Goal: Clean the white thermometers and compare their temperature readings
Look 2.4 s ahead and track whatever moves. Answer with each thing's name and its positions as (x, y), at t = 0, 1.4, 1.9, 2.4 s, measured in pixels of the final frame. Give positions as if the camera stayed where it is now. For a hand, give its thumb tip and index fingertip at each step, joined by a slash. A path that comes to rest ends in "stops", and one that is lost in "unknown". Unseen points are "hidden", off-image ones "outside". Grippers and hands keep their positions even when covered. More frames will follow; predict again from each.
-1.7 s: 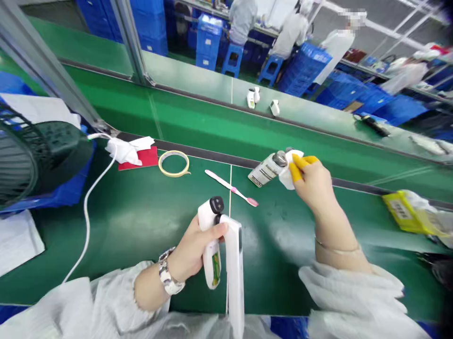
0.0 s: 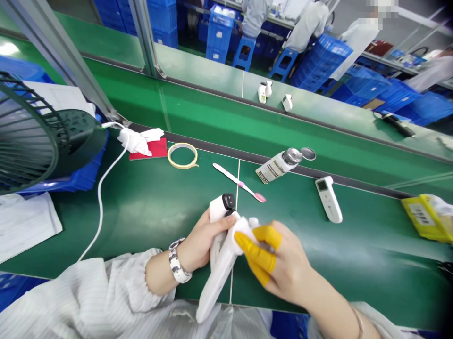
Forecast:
white cleaning cloth: (243, 233) (240, 239) (252, 231) (241, 242)
right hand: (250, 251)/(235, 246) (254, 255)/(236, 243) (259, 250)/(246, 237) (253, 254)/(236, 244)

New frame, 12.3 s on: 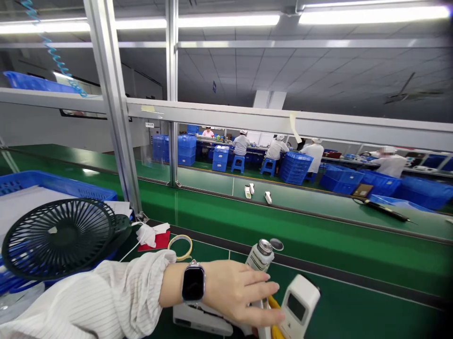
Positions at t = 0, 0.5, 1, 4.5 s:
left hand: (258, 321)/(280, 313) (247, 231)/(253, 231) outside/(323, 334) (251, 250)/(240, 227)

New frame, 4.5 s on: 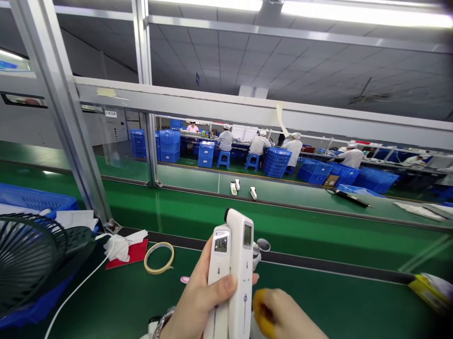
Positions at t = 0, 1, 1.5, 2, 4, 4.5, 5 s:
white cleaning cloth: hidden (278, 312) (288, 322) hidden hidden hidden outside
white infrared thermometer: (241, 273) (261, 289) (266, 294) (270, 298) (244, 272) (236, 269) (238, 269)
white infrared thermometer: (219, 281) (239, 293) (243, 300) (238, 299) (224, 294) (214, 290) (215, 284)
left hand: (235, 268)/(223, 235) (263, 297)/(232, 239) (265, 304)/(249, 249) (251, 322)/(260, 261) (244, 274)/(223, 238) (236, 273)/(224, 238) (243, 275)/(219, 229)
right hand: (259, 308)/(267, 320) (277, 284)/(275, 278) (280, 291)/(276, 286) (282, 279)/(279, 278) unknown

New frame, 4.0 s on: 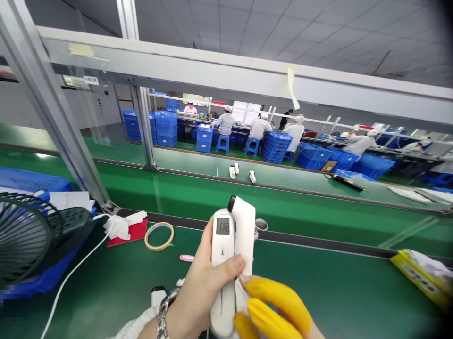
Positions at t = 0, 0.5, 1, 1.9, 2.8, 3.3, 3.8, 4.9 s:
white cleaning cloth: hidden hidden (225, 330) (255, 300) (246, 258) (224, 323) (231, 322) (237, 312)
white infrared thermometer: (243, 250) (236, 247) (238, 247) (241, 251) (228, 238) (234, 243) (239, 249) (241, 252)
white infrared thermometer: (223, 270) (212, 266) (213, 262) (219, 260) (207, 246) (211, 251) (216, 257) (218, 259)
left hand: (245, 252)/(223, 218) (237, 251)/(223, 218) (243, 253)/(219, 209) (247, 253)/(227, 213) (234, 235)/(210, 205) (239, 244)/(219, 207) (243, 250)/(227, 213) (245, 252)/(230, 216)

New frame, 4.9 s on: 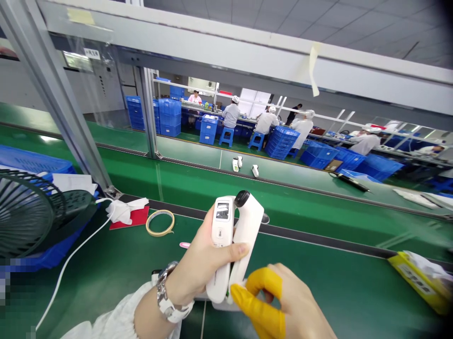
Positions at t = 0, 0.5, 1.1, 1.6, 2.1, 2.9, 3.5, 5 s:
white cleaning cloth: (237, 299) (244, 304) (253, 311) (258, 310) (268, 298) (258, 321) stops
white infrared thermometer: (244, 242) (238, 242) (228, 249) (232, 266) (233, 269) (270, 273) (254, 261) (255, 273)
white infrared thermometer: (221, 248) (216, 246) (211, 231) (220, 235) (229, 236) (225, 259) (232, 313) (232, 313)
left hand: (249, 243)/(234, 206) (245, 238)/(232, 206) (222, 226)/(226, 204) (229, 233)/(241, 219) (234, 240)/(253, 244) (239, 243)/(221, 208) (243, 285)/(244, 243) (172, 233)/(174, 228)

